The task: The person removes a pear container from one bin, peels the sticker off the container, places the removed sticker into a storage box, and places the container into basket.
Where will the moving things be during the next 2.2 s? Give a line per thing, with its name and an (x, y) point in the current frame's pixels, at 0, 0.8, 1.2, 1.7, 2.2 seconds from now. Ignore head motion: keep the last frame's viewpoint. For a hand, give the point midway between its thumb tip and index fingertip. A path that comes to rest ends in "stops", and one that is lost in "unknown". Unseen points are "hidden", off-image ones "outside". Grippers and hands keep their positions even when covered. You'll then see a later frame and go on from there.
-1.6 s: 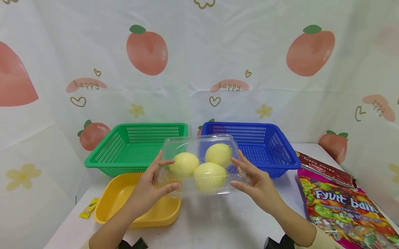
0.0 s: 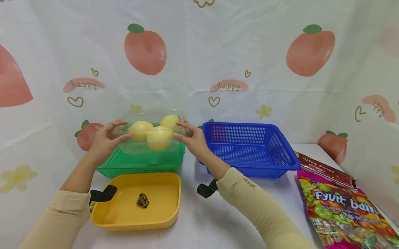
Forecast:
clear plastic container of pears: (153, 133) (148, 138) (149, 143) (149, 148) (148, 150)
left hand: (127, 130) (125, 128) (127, 133) (126, 138) (123, 145)
right hand: (174, 129) (168, 128) (168, 132) (167, 136) (165, 143)

